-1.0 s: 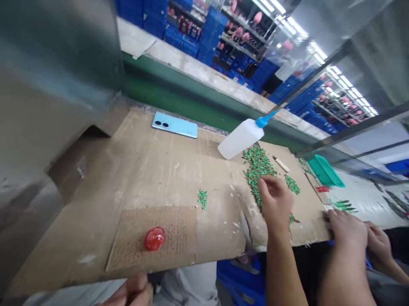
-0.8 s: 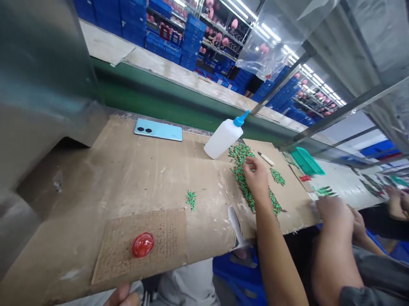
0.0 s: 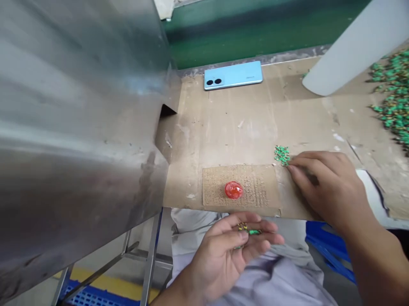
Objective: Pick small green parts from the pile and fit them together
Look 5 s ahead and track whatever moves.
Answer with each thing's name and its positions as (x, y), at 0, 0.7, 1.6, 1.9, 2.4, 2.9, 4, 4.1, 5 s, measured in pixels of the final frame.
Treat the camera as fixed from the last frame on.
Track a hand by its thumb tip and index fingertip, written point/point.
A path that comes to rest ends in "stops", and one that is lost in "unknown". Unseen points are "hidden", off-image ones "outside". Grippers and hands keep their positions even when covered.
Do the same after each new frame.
handful of green and brass parts: (247, 229) (252, 245) (240, 238) (239, 233) (238, 241) (228, 237) hidden hidden hidden
small green pin: hidden (289, 166) (284, 213) (282, 236) (266, 241) (259, 217) (239, 190) (239, 189) (272, 193)
left hand: (254, 237)/(261, 223) (257, 229)/(271, 243) (266, 248)/(263, 243) (258, 229)/(268, 230) (264, 244)/(268, 247) (253, 235)/(260, 239) (249, 231)/(261, 209) (249, 230)/(260, 208) (246, 229)/(256, 208)
right hand: (289, 167)/(287, 167) (297, 169)/(292, 167) (300, 183)/(295, 181) (284, 239)/(284, 242) (277, 242)/(266, 247) (266, 220)/(256, 220) (247, 192)/(241, 194) (248, 191)/(242, 194) (277, 198)/(275, 201)

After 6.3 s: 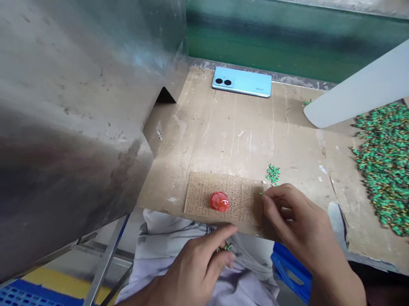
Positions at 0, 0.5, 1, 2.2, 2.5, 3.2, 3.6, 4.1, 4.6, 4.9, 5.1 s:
handful of green and brass parts: (226, 247) (200, 257) (191, 267) hidden hidden hidden hidden hidden hidden hidden hidden
small green pin: (262, 194) (244, 268) (232, 266) hidden hidden hidden hidden hidden hidden hidden hidden
green and brass part: hidden (229, 261) (229, 266) (233, 269) (233, 270) (235, 276) (237, 279) (238, 288) (235, 275) (233, 272) (231, 273)
left hand: (232, 253)/(240, 233) (245, 275)/(241, 255) (246, 277)/(234, 268) (248, 280)/(234, 274) (250, 283)/(236, 275) (253, 292)/(238, 283) (252, 291)/(238, 288) (246, 302)/(236, 295) (239, 281)/(242, 268) (223, 272)/(238, 269) (223, 273)/(234, 270)
right hand: (265, 199)/(264, 202) (248, 269)/(247, 282) (237, 268)/(234, 277) (236, 267)/(238, 283) (236, 265)/(240, 279) (239, 273)/(241, 288) (240, 273)/(241, 288) (242, 300)/(238, 295) (253, 286)/(236, 281) (256, 298)/(231, 285) (254, 291)/(231, 282)

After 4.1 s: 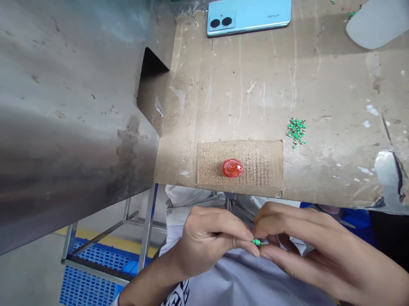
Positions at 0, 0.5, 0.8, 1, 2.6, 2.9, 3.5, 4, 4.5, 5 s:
handful of green and brass parts: hidden hidden hidden hidden hidden hidden hidden (236, 284) outside (229, 279)
green and brass part: (256, 242) (253, 232) (251, 230) (249, 231) hidden hidden hidden hidden hidden hidden
left hand: (265, 253)/(254, 248) (257, 237)/(259, 226) (240, 230)/(255, 227) (240, 231)/(252, 229) unknown
right hand: (260, 252)/(256, 248) (272, 241)/(254, 237) (276, 250)/(249, 240) (274, 245)/(249, 238) unknown

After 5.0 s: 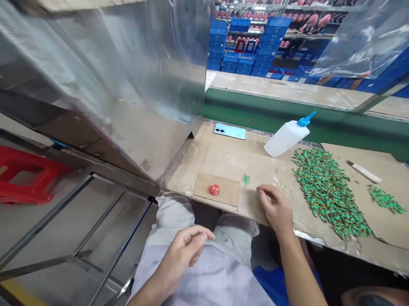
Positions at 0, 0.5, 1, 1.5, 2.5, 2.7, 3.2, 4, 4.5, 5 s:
handful of green and brass parts: (206, 229) (233, 217) (199, 211) (200, 216) hidden hidden hidden hidden hidden (207, 209)
small green pin: hidden hidden hidden (221, 214) (217, 187) (218, 187) (233, 198) hidden hidden (233, 195)
left hand: (210, 233)/(214, 241) (254, 218)/(256, 220) (220, 214)/(218, 218) (218, 214)/(221, 218) (209, 211)/(212, 201) (207, 211)/(212, 200) (199, 209)/(208, 198) (203, 209)/(212, 199) (205, 213)/(215, 203) (213, 210)/(217, 206)
right hand: (258, 191)/(257, 192) (254, 220)/(251, 221) (221, 219)/(218, 212) (222, 217)/(220, 215) (221, 189)/(218, 188) (222, 188)/(219, 187) (237, 199)/(234, 199) (235, 198)/(233, 198) (232, 197)/(231, 198) (236, 198)/(233, 198)

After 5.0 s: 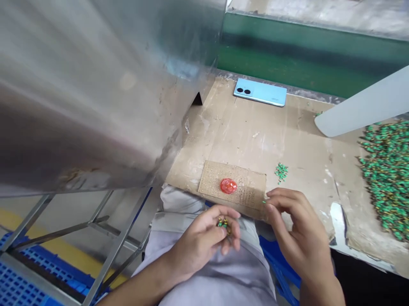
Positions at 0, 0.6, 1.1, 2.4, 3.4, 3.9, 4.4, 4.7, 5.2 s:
handful of green and brass parts: (224, 224) (216, 218) hidden (202, 220) (205, 231) (206, 229) hidden hidden hidden
small green pin: (265, 201) (253, 221) (247, 219) (235, 220) (231, 228) hidden hidden hidden hidden
green and brass part: hidden hidden hidden (227, 222) (229, 230) (232, 233) (233, 239) (231, 239) (235, 243)
left hand: (235, 229)/(239, 220) (232, 222)/(233, 216) (230, 214)/(232, 225) (231, 221)/(229, 222) (231, 231)/(230, 225) (234, 234)/(231, 232) (236, 237)/(233, 239) (233, 239)/(231, 242) (240, 251)/(239, 243)
right hand: (269, 206)/(265, 207) (255, 225)/(252, 225) (249, 223)/(247, 224) (238, 225)/(237, 229) (231, 226)/(231, 235) (233, 227)/(233, 238) (233, 233)/(231, 245) (229, 243)/(227, 245) (242, 249)/(232, 248)

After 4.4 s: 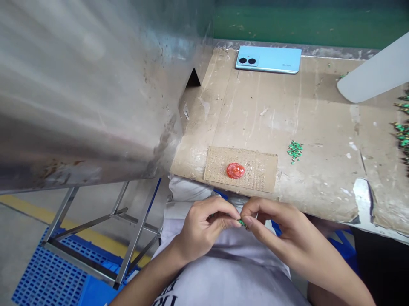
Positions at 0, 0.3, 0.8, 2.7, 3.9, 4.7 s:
handful of green and brass parts: hidden hidden hidden hidden (221, 199) (220, 216)
left hand: (245, 220)/(242, 222) (243, 223)/(241, 225) (250, 234)/(249, 227) unknown
right hand: (242, 216)/(241, 228) (239, 226)/(237, 228) (253, 232)/(242, 232) outside (256, 203)/(247, 208) (245, 207)/(242, 211)

